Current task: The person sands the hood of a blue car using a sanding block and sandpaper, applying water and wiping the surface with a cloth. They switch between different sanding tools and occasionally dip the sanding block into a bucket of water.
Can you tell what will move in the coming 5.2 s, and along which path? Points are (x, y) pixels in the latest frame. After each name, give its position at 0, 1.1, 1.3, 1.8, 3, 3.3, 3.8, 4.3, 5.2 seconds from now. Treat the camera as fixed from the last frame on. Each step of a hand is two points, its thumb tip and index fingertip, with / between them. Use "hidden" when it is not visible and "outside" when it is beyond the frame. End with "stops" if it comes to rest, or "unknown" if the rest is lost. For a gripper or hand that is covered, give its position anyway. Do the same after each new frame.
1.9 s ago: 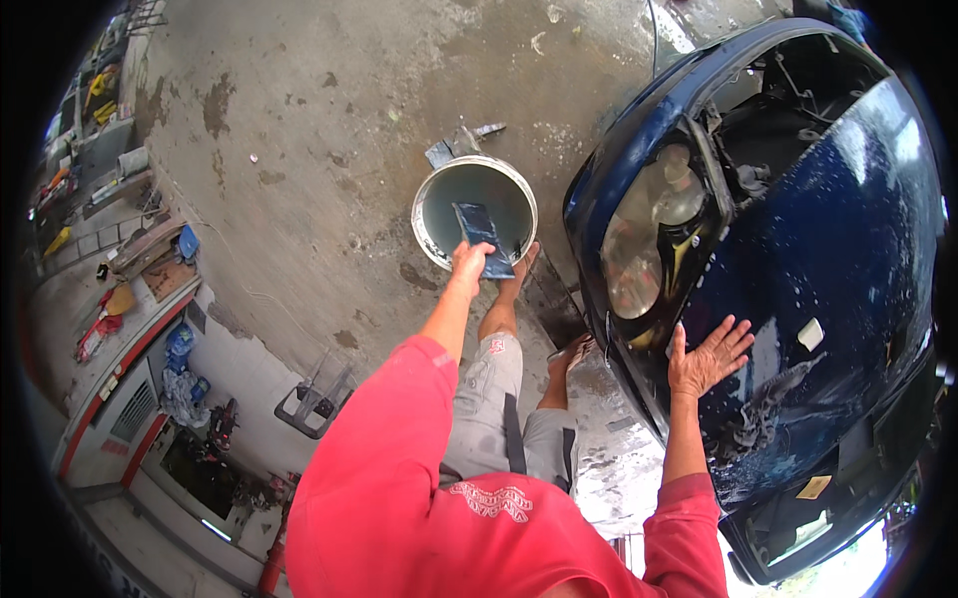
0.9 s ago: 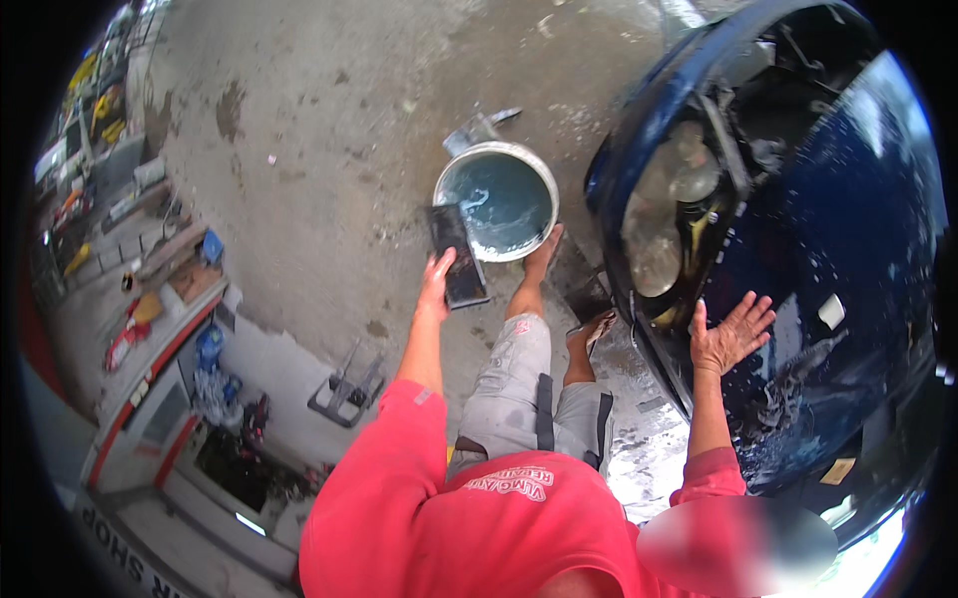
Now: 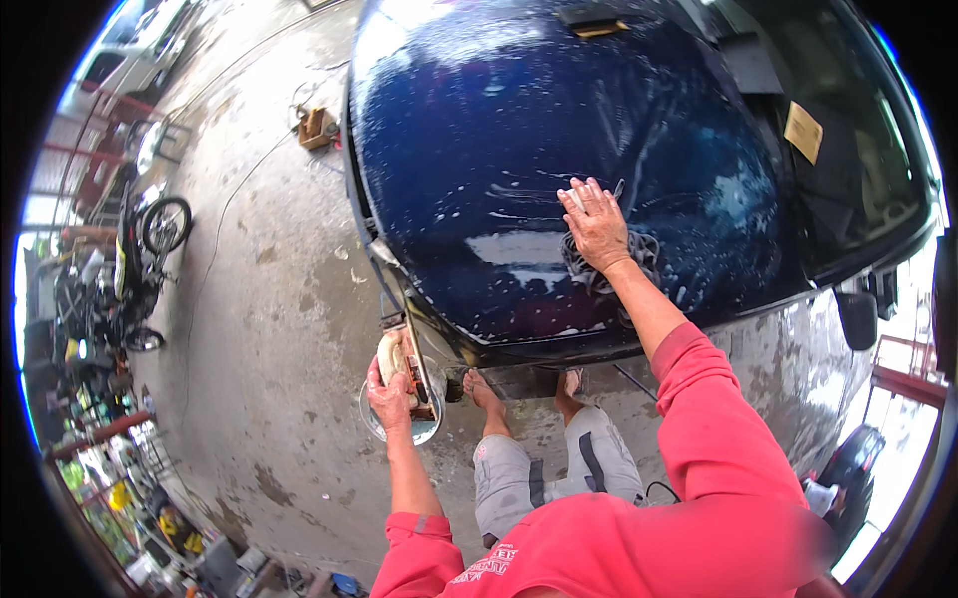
wooden-handled sanding block: (404, 371) (684, 178) (682, 185) (605, 168) (608, 214) (730, 213) (740, 216) (713, 200) (618, 209)
grey cloth: (611, 262) (611, 262) (611, 262) (611, 262) (760, 282) (756, 279) (762, 284) (767, 275) (765, 271)
left hand: (400, 374)/(381, 356) (697, 171)/(678, 158) (691, 177)/(672, 166) (607, 140)/(596, 154) (621, 224)/(613, 208) (726, 216)/(715, 199) (745, 220)/(723, 204) (717, 209)/(696, 194) (630, 224)/(619, 207)
right hand: (566, 217)/(560, 191) (680, 204)/(708, 190) (683, 202)/(710, 192) (659, 204)/(682, 191) (745, 264)/(759, 265) (747, 270)/(758, 266) (746, 254)/(763, 266) (732, 263)/(758, 262) (749, 264)/(768, 262)

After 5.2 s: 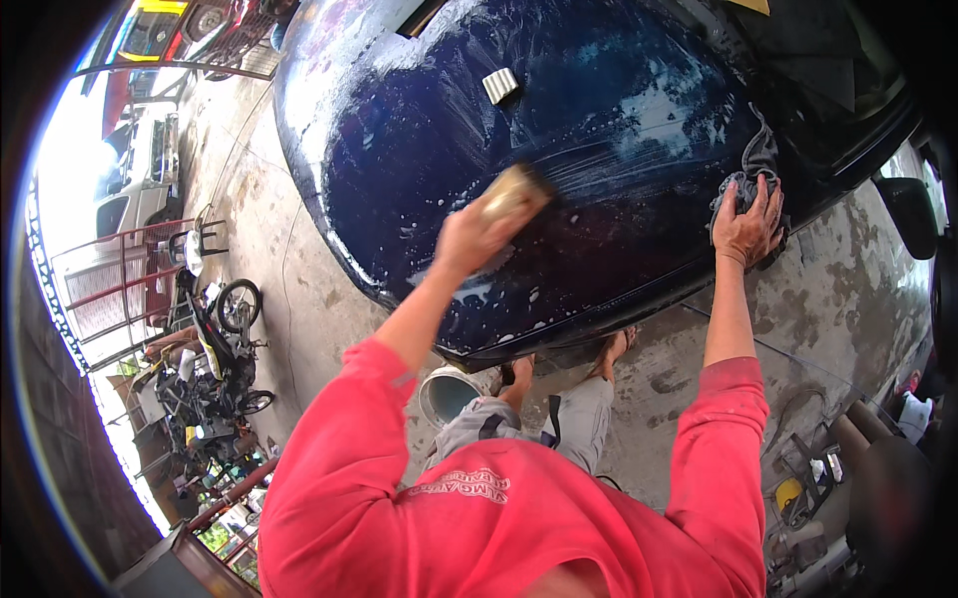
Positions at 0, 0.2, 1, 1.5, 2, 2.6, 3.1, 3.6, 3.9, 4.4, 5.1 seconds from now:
wooden-handled sanding block: (504, 206) (603, 163) (566, 191) (608, 155) (646, 136) (624, 167) (663, 147) (685, 134) (508, 203) (476, 212) (467, 206)
grey cloth: (751, 191) (751, 194) (763, 205) (754, 181) (729, 192) (755, 201) (766, 197) (762, 204) (764, 196) (761, 196) (749, 197)
left hand: (519, 220)/(513, 199) (619, 180)/(595, 169) (585, 193)/(560, 184) (617, 157)/(590, 152) (650, 132)/(620, 129) (628, 176)/(612, 162) (668, 155)/(640, 138) (698, 136)/(665, 126) (528, 186)/(517, 187) (491, 187)/(486, 196) (479, 202)/(473, 199)
right hand: (735, 183)/(762, 172) (736, 183)/(764, 173) (719, 184)/(753, 170) (681, 122)/(696, 110) (708, 186)/(738, 151) (722, 184)/(761, 163) (728, 180)/(771, 166) (731, 179)/(771, 166) (729, 176)/(770, 164) (734, 177)/(775, 164) (756, 181)/(784, 173)

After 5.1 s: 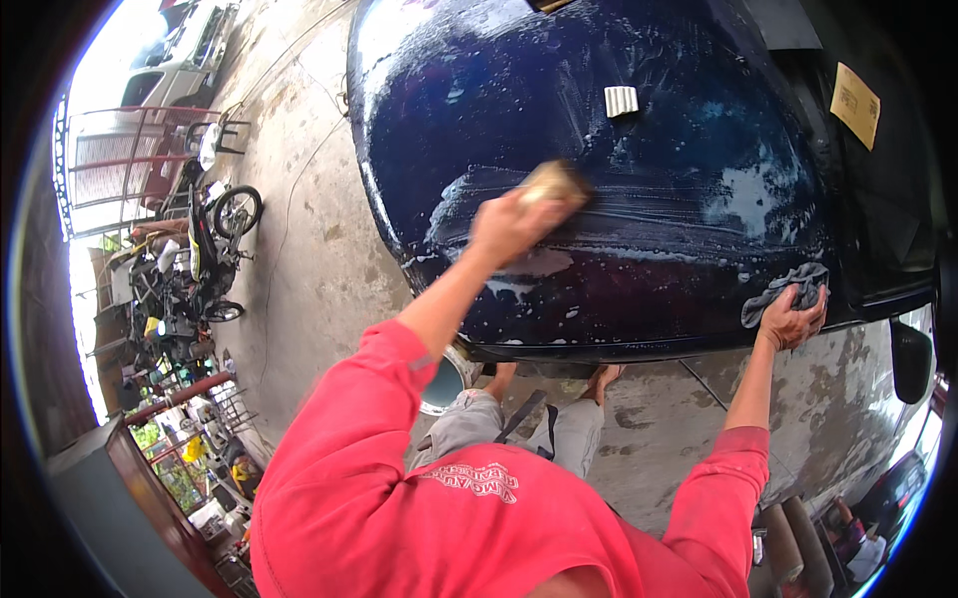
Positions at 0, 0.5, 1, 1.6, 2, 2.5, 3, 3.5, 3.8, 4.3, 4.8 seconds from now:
wooden-handled sanding block: (539, 202) (459, 218) (482, 206) (475, 208) (674, 206) (692, 209) (691, 200) (609, 199) (756, 223) (689, 245) (537, 277)
worn yellow-backed sandpaper strip: hidden hidden hidden hidden hidden hidden hidden hidden hidden (700, 254) (545, 275)
left hand: (554, 204)/(545, 197) (472, 203)/(471, 205) (507, 201)/(507, 194) (493, 196)/(491, 195) (683, 226)/(653, 211) (721, 221)/(683, 206) (718, 210)/(685, 200) (617, 200)/(597, 196) (800, 243)/(771, 224) (667, 192)/(691, 224) (493, 284)/(537, 267)
right hand: (797, 281)/(824, 284) (799, 281)/(824, 284) (797, 280)/(823, 283) (798, 282)/(823, 285) (798, 280)/(823, 282) (803, 278)/(827, 282) (802, 282)/(828, 285) (793, 284)/(820, 285) (792, 280)/(822, 281) (782, 263)/(822, 268) (482, 421)/(530, 323)

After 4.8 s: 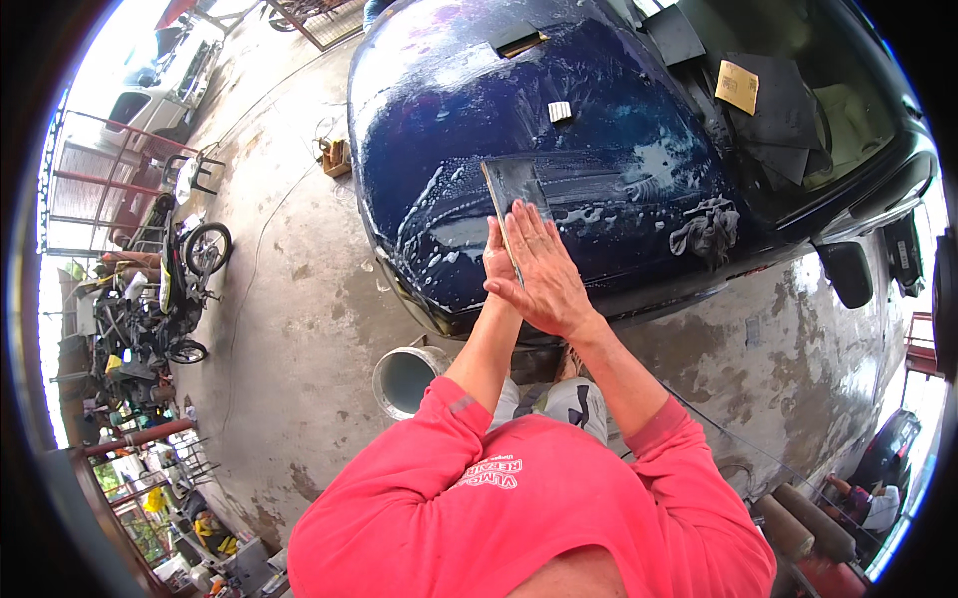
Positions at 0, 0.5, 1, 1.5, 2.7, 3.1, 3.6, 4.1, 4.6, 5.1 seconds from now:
wooden-handled sanding block: (512, 209) (459, 222) (459, 225) (483, 216) (561, 317) (609, 322) (589, 309) (578, 297) (617, 290) (616, 259)
worn yellow-backed sandpaper strip: (519, 191) (457, 206) (457, 217) (494, 216) (601, 301) (610, 327) (592, 314) (585, 298) (638, 292) (640, 263)
left hand: (480, 220)/(512, 199) (428, 226)/(460, 214) (436, 227)/(469, 212) (440, 192)/(474, 201) (526, 308)/(535, 302) (581, 276)/(577, 278) (583, 292)/(572, 306) (565, 284)/(563, 299) (590, 358)/(582, 354) (567, 315)/(553, 339)
right hand: (484, 290)/(513, 216) (418, 327)/(456, 245) (415, 322)/(467, 247) (567, 374)/(598, 352) (544, 361)/(567, 281) (576, 333)/(643, 300) (572, 322)/(628, 287) (582, 317)/(614, 274) (632, 269)/(608, 264) (605, 273)/(625, 234)

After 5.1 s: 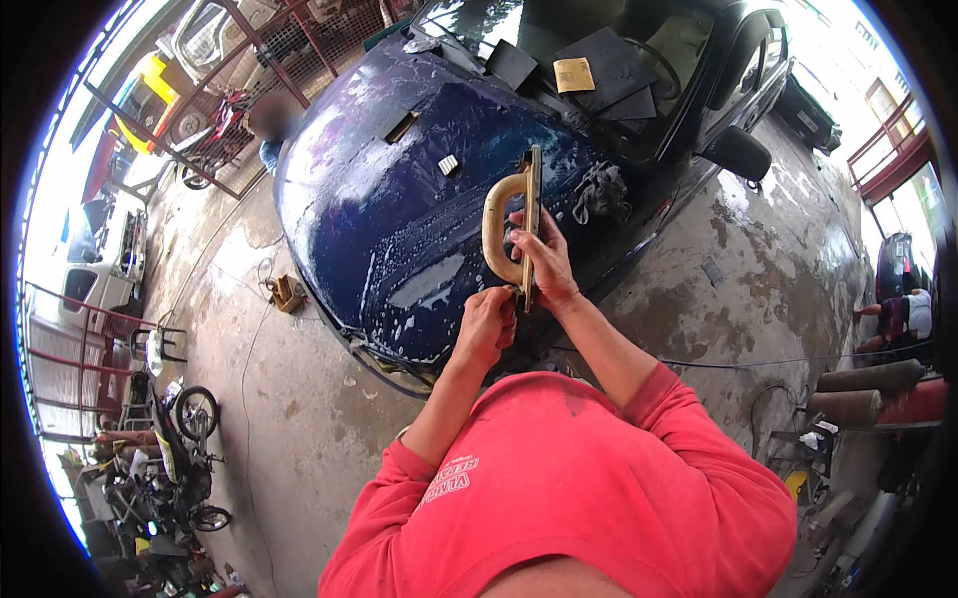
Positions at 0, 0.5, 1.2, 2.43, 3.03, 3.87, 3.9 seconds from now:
wooden-handled sanding block: (518, 227) (523, 225) (479, 278) (431, 315) (467, 295) (479, 289) (479, 289)
worn yellow-backed sandpaper strip: (536, 221) (548, 218) (506, 261) (445, 301) (477, 284) (480, 260) (480, 260)
left hand: (507, 289)/(505, 310) (511, 299)/(507, 288) (437, 236)/(428, 231) (396, 309)/(406, 302) (433, 280)/(443, 280) (484, 288)/(468, 296) (484, 290)/(468, 296)
right hand: (512, 237)/(516, 209) (524, 226)/(517, 211) (493, 286)/(473, 262) (466, 354)/(442, 280) (493, 335)/(477, 265) (490, 258)/(483, 255) (489, 258)/(484, 257)

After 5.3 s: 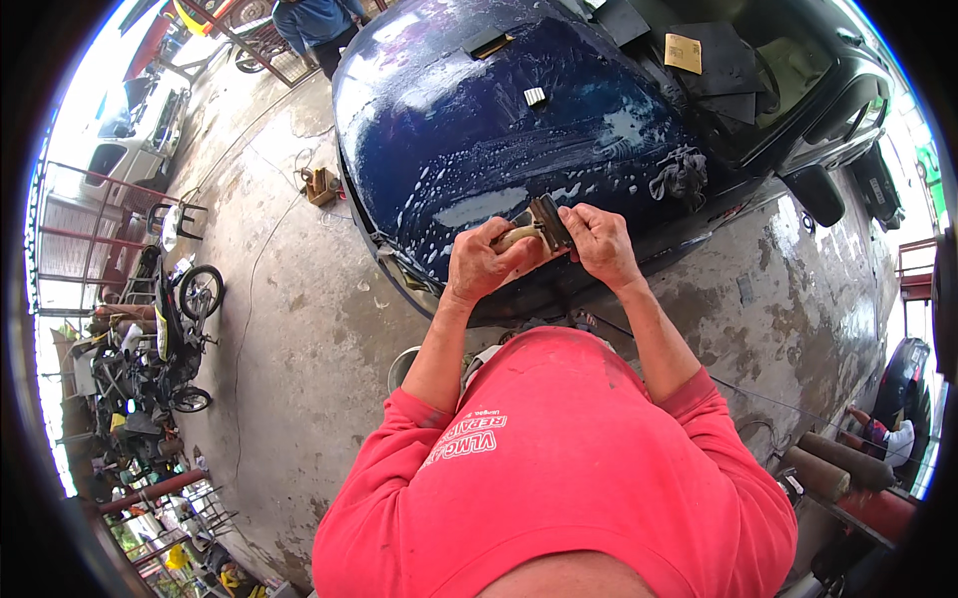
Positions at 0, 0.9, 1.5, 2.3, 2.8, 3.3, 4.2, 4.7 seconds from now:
wooden-handled sanding block: (534, 236) (376, 262) (524, 178) (576, 167) (582, 162) stops
worn yellow-backed sandpaper strip: (555, 223) (693, 293) (653, 198) (619, 151) stops
folded yellow-backed sandpaper sheet: (683, 54) (683, 54) (683, 54) (683, 54) (683, 54) (683, 54) (683, 54) (704, 26)
left hand: (528, 243)/(513, 239) (331, 251)/(352, 255) (532, 173)/(526, 180) (582, 156)/(565, 163) (585, 158)/(570, 165) stops
right hand: (559, 208)/(568, 232) (747, 296)/(738, 301) (701, 191)/(691, 191) (730, 135)/(729, 137) (694, 108)/(708, 98) (695, 101)/(704, 82) (730, 69)/(732, 72) (740, 59)/(744, 63)

